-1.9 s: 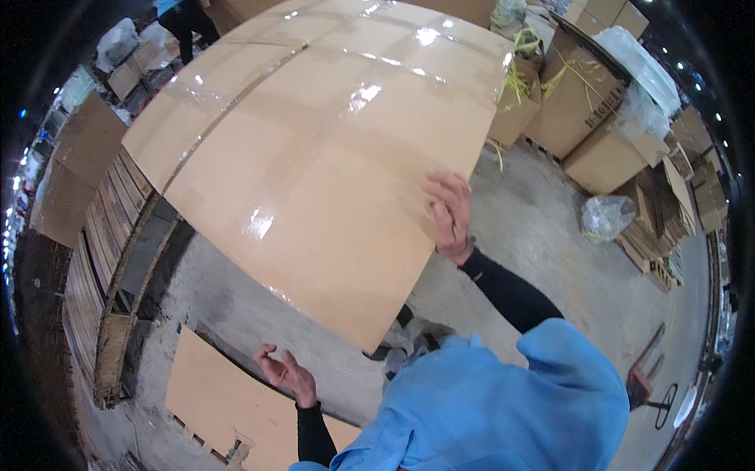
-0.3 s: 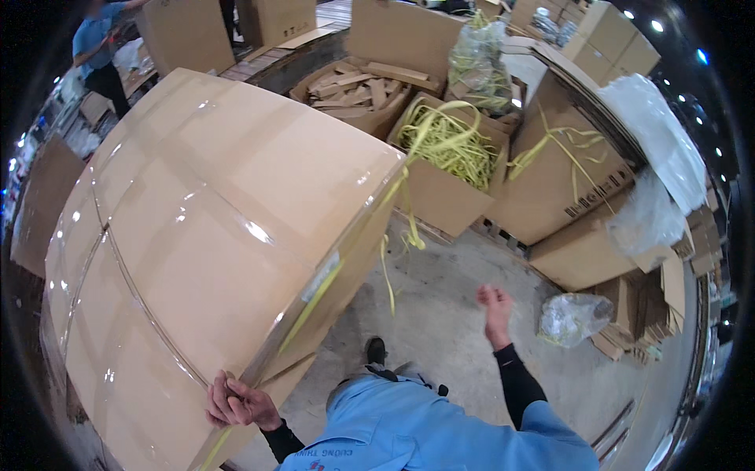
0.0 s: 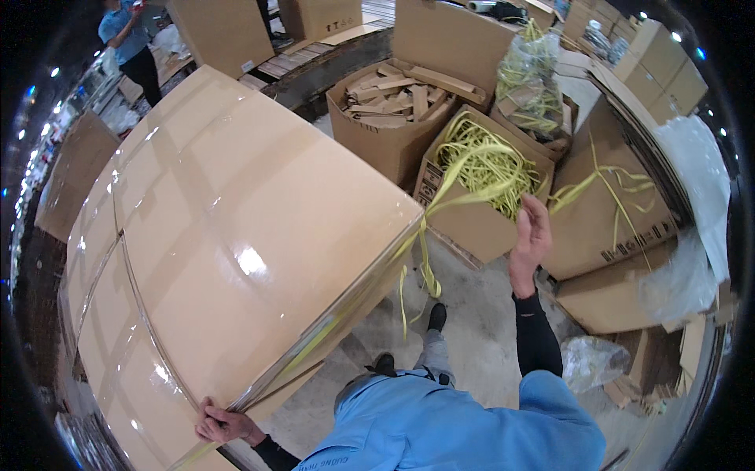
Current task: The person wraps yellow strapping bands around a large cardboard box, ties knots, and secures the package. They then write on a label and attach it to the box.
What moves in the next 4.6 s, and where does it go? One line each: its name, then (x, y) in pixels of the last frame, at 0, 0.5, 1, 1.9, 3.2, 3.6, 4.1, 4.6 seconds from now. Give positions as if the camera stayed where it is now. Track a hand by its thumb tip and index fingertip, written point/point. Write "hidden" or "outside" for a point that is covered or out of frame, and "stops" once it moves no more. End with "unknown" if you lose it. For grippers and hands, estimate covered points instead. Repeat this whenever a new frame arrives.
bundle of cardboard corner protectors: hidden hidden hidden (386, 129) (360, 106) (354, 118) (352, 131) (322, 129)
left hand: (203, 407)/(207, 402) (183, 426)/(191, 423) (189, 431)/(197, 441) (214, 179)/(196, 186) (374, 101)/(358, 112) (362, 109)/(348, 126) (334, 126)/(339, 137) (322, 120)/(321, 137)
right hand: (522, 213)/(525, 199) (368, 232)/(356, 205) (414, 77)/(403, 77) (402, 144)/(398, 128) (389, 108)/(377, 110) (389, 121)/(374, 122) (398, 149)/(388, 134) (399, 147)/(391, 144)

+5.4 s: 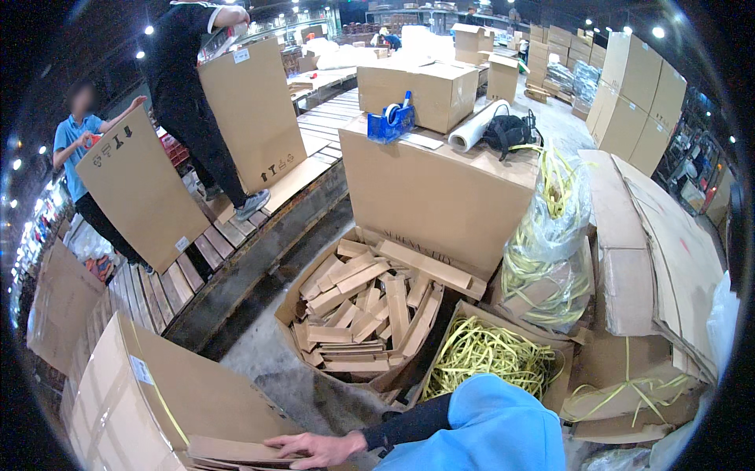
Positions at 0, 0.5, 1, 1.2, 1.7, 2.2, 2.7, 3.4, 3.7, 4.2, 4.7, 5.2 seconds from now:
bundle of cardboard corner protectors: (238, 453) outside outside hidden hidden outside outside outside stops
yellow strapping band: (172, 422) (172, 422) (172, 422) (172, 422) (172, 422) (172, 422) (172, 422) (172, 422) (172, 422) (172, 422) (172, 422) outside
right hand: (294, 467)/(277, 452) outside unknown

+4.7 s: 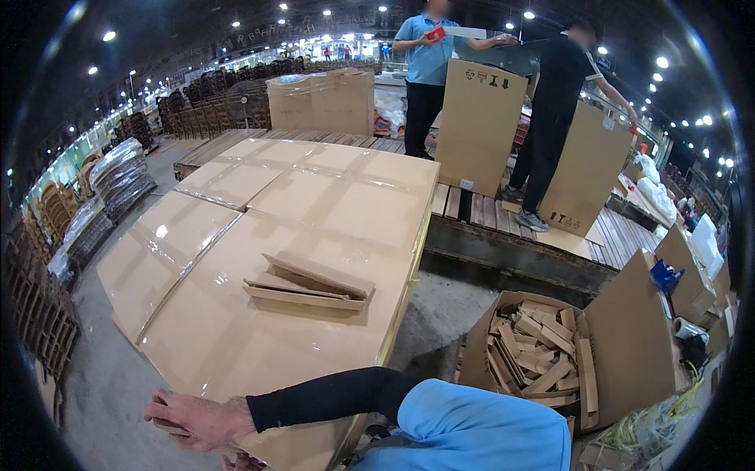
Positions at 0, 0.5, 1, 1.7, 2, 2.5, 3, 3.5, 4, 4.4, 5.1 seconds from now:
bundle of cardboard corner protectors: (309, 286) (309, 286) (309, 286) (309, 286) (309, 286) (309, 286) (309, 286) (309, 286) (317, 311) (370, 322) (577, 343)
single cardboard corner protector: (172, 426) (177, 435) (229, 453) outside outside outside (309, 384) (390, 239) (296, 288) hidden hidden
yellow strapping band: (383, 353) outside outside outside outside outside outside stops
left hand: (243, 451)/(235, 443) (230, 455)/(237, 445) (236, 455)/(246, 445) (276, 461)/(277, 447) (269, 465)/(267, 455) outside/(265, 458) outside/(236, 463) outside/(204, 467) outside outside (348, 369)/(352, 349)
right hand: (182, 439)/(153, 418) (194, 448)/(168, 432) (239, 465)/(214, 452) outside outside outside (282, 396)/(296, 309) (355, 206)/(376, 152) (287, 314)/(292, 290) (344, 342)/(339, 332) (557, 345)/(559, 337)

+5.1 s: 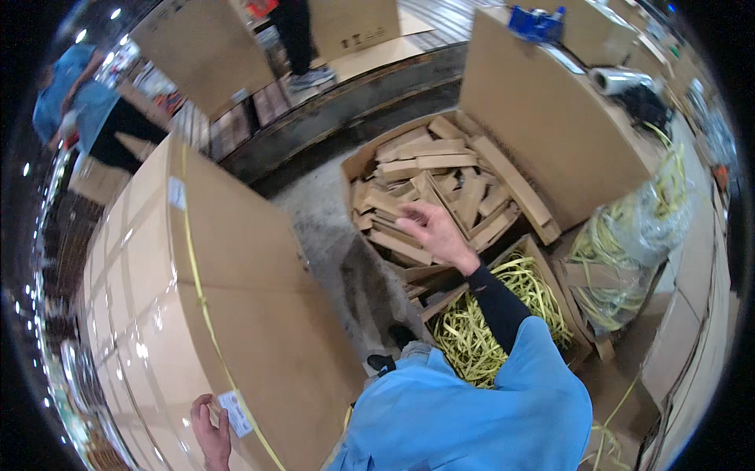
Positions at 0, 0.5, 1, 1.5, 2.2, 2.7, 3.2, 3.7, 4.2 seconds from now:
left hand: (226, 416)/(212, 403) (213, 334)/(203, 314) (177, 264)/(169, 257) (169, 178)/(164, 172) (232, 114)/(234, 110) (315, 75)/(321, 72) (386, 43)/(391, 41) (449, 33)/(456, 32) outside
right hand: (401, 224)/(400, 206) (222, 378)/(157, 291) (139, 87)/(148, 39) (452, 59)/(446, 53) (351, 69)/(355, 70) (473, 56)/(484, 64) (580, 73)/(599, 102) (580, 87)/(586, 106) (585, 75)/(587, 85)

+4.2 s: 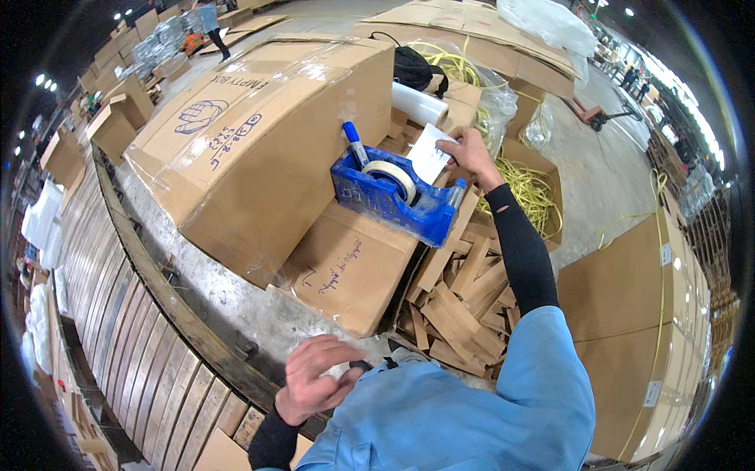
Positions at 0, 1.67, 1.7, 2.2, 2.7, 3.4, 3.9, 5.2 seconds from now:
white paper label marked 34: (429, 153) (480, 209) (479, 199) (295, 183) (147, 397) (347, 284) (354, 279) (332, 275)
white paper label marked 35: hidden hidden hidden (443, 187) (448, 125) (415, 134) hidden (409, 122)
blue marker pen: (355, 142) (355, 142) (355, 142) (355, 142) (355, 142) (355, 142) (354, 142) (377, 295)
left hand: (359, 365)/(338, 376) (442, 205)/(430, 204) (437, 204)/(427, 203) (306, 221)/(308, 208) (129, 383)/(113, 342) (343, 272)/(326, 258) (354, 293)/(349, 264) (357, 343)/(349, 347)
right hand: (438, 145)/(445, 146) (505, 199)/(493, 146) (502, 198)/(490, 150) (475, 144)/(466, 136) (489, 107)/(485, 105) (422, 140)/(429, 133) (363, 153)/(377, 142) (383, 295)/(371, 292)

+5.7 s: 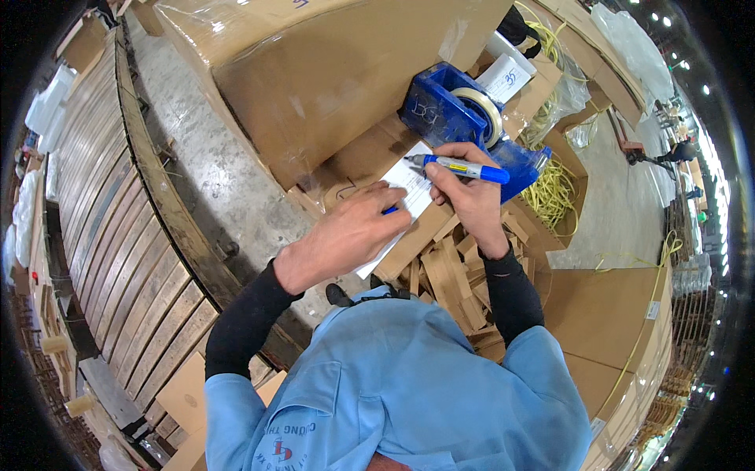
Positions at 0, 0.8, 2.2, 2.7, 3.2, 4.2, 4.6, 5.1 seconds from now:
white paper label marked 34: (399, 200) (390, 193) (378, 190) (377, 185) (372, 181) (374, 179) (371, 175) (371, 172)
blue marker pen: (458, 167) (430, 154) (412, 127) (417, 124) (416, 131) (420, 130) (412, 134) (426, 130)
blue marker cap: (389, 211) (368, 219) (352, 211) (353, 208) (351, 201) hidden hidden hidden
left hand: (405, 229)/(399, 220) (391, 232)/(378, 228) (369, 221)/(349, 228) (365, 216)/(344, 225) (362, 210)/(342, 221) (361, 204)/(348, 211) (358, 201)/(344, 208) (358, 200)/(338, 211)
right hand: (427, 169)/(429, 157) (407, 169)/(409, 160) (393, 151)/(395, 151) (392, 145)/(396, 141) (395, 159)/(396, 153) (402, 149)/(407, 135) (396, 155)/(400, 136) (406, 153)/(409, 141)

